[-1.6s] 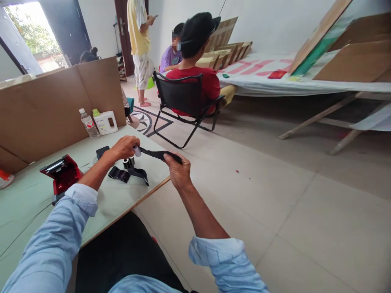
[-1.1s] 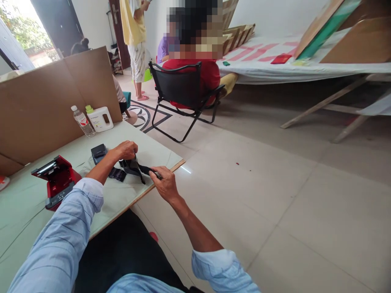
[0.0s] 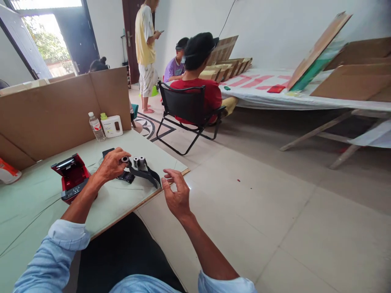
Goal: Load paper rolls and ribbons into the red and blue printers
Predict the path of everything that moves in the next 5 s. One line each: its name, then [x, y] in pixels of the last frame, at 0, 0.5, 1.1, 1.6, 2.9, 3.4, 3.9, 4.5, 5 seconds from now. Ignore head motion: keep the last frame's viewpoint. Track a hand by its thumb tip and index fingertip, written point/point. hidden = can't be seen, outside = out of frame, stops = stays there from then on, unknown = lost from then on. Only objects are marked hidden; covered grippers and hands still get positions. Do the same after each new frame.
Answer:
red printer with black lid: [73, 179] [73, 179] [73, 179] [73, 179] [78, 190] [80, 192] [82, 190] [68, 191] [43, 205]
black ribbon roll with white core: [125, 160] [108, 184] [82, 186] [82, 187] [78, 196] hidden hidden hidden hidden
left hand: [125, 164]/[132, 159] [103, 188]/[110, 183] [76, 188]/[78, 183] [76, 190]/[78, 186] [66, 186]/[64, 172] [79, 207]/[72, 191] [82, 204]/[74, 190] [70, 209]/[57, 192] [45, 219]/[27, 207]
right hand: [163, 179]/[162, 172] [115, 201]/[115, 183] [86, 184]/[81, 187] [88, 183]/[83, 186] [89, 195]/[79, 197] [87, 203]/[82, 184] [93, 200]/[87, 180] [79, 207]/[78, 182] [62, 218]/[58, 195]

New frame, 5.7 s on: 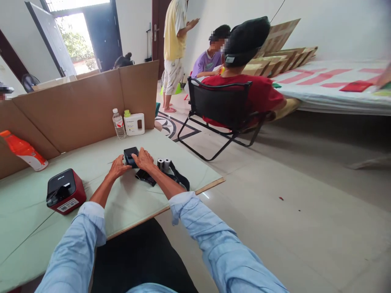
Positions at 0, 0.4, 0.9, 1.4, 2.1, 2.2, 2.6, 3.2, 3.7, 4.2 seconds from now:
small dark blue printer: [131, 156] [124, 156] [112, 181] stops
left hand: [130, 167]/[127, 158] [126, 167]/[122, 157] [109, 193]/[101, 178] [107, 194]/[108, 179] [105, 192]/[110, 183] [105, 189]/[109, 182] [107, 181]/[105, 181] [106, 180]/[105, 175] stops
right hand: [133, 155]/[138, 152] [125, 159]/[128, 156] [114, 191]/[117, 174] stops

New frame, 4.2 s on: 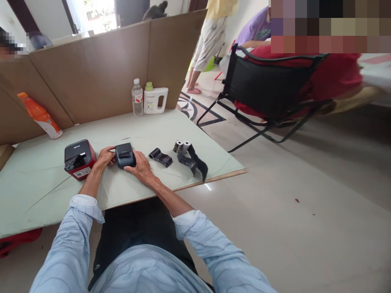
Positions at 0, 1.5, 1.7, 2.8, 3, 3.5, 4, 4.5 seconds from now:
left hand: [117, 155]/[117, 147] [116, 154]/[116, 144] [117, 151]/[117, 143] [120, 151]/[123, 149] [119, 150]/[123, 150] [120, 148]/[124, 150] [123, 147]/[126, 144] [128, 148]/[129, 146]
right hand: [125, 167]/[130, 149] [125, 165]/[129, 150] [125, 166]/[129, 149] [126, 166]/[130, 150] [127, 163]/[130, 150] [125, 150]/[123, 148] [126, 138]/[126, 141] [151, 157]/[156, 146]

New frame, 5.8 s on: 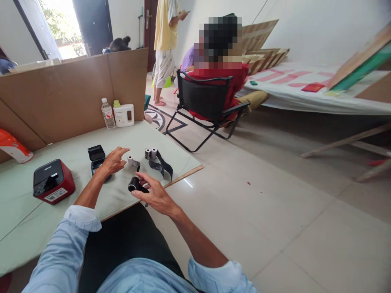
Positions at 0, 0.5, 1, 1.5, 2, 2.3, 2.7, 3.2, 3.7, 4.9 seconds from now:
small dark blue printer: [98, 161] [98, 161] [98, 161] [98, 161] [98, 161] [98, 161] [98, 161] [98, 161] [98, 161] [93, 173]
dark ribbon roll with short tail: [136, 185] [122, 181] [100, 180] [101, 176] [105, 177] [98, 164] [102, 165] [101, 167] [99, 170] hidden
left hand: [123, 162]/[132, 152] [120, 188]/[130, 181] [92, 178]/[99, 171] [99, 178]/[100, 172] [100, 179]/[103, 173] [95, 169]/[98, 164] [97, 168]/[100, 164] [96, 170]/[102, 167] [97, 173]/[100, 170] [100, 177]/[99, 166]
right hand: [132, 192]/[133, 174] [118, 187]/[121, 172] [112, 190]/[105, 173] [104, 180]/[102, 175] [104, 179]/[104, 179] [101, 166]/[101, 167] [104, 166]/[102, 165] [106, 167]/[102, 166] [105, 172]/[102, 173] [107, 176]/[103, 175]

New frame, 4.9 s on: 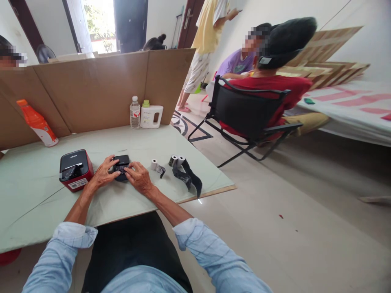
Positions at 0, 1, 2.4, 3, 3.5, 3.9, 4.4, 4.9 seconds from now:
small dark blue printer: [122, 167] [123, 168] [121, 168] [121, 168] [123, 164] [132, 148] [148, 144] [147, 149]
left hand: [119, 172]/[119, 161] [123, 180]/[118, 161] [122, 180]/[117, 163] [121, 181]/[115, 160] [119, 178]/[121, 153] [131, 161]/[129, 138] [144, 156]/[145, 134] [131, 175]/[135, 172]
right hand: [126, 172]/[122, 170] [122, 179]/[126, 159] [122, 179]/[125, 162] [122, 179]/[127, 159] [119, 174]/[125, 158] [115, 182]/[120, 181] [118, 181]/[122, 182] [124, 183]/[123, 183]

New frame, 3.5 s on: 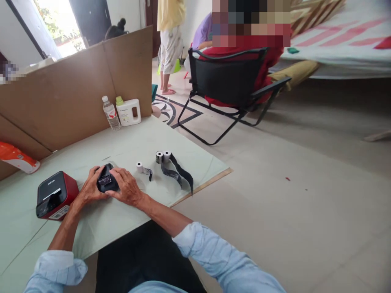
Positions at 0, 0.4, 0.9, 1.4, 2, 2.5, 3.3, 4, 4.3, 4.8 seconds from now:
red printer with black lid: [56, 196] [56, 196] [56, 196] [56, 196] [61, 204] [66, 197] [103, 182] stops
small dark blue printer: [108, 179] [114, 158] [131, 148] [132, 153] stops
left hand: [109, 194]/[104, 166] [117, 172]/[109, 148] [130, 162]/[126, 139] [117, 191]/[122, 184] [62, 224]/[47, 217] [68, 216]/[57, 205] [105, 201]/[91, 186] [93, 203]/[87, 191] stops
right hand: [104, 192]/[107, 172] [102, 202]/[109, 198] [106, 199]/[111, 198] [115, 198]/[114, 197] [116, 199]/[119, 200] [74, 215]/[69, 194] [108, 199]/[108, 178] stops

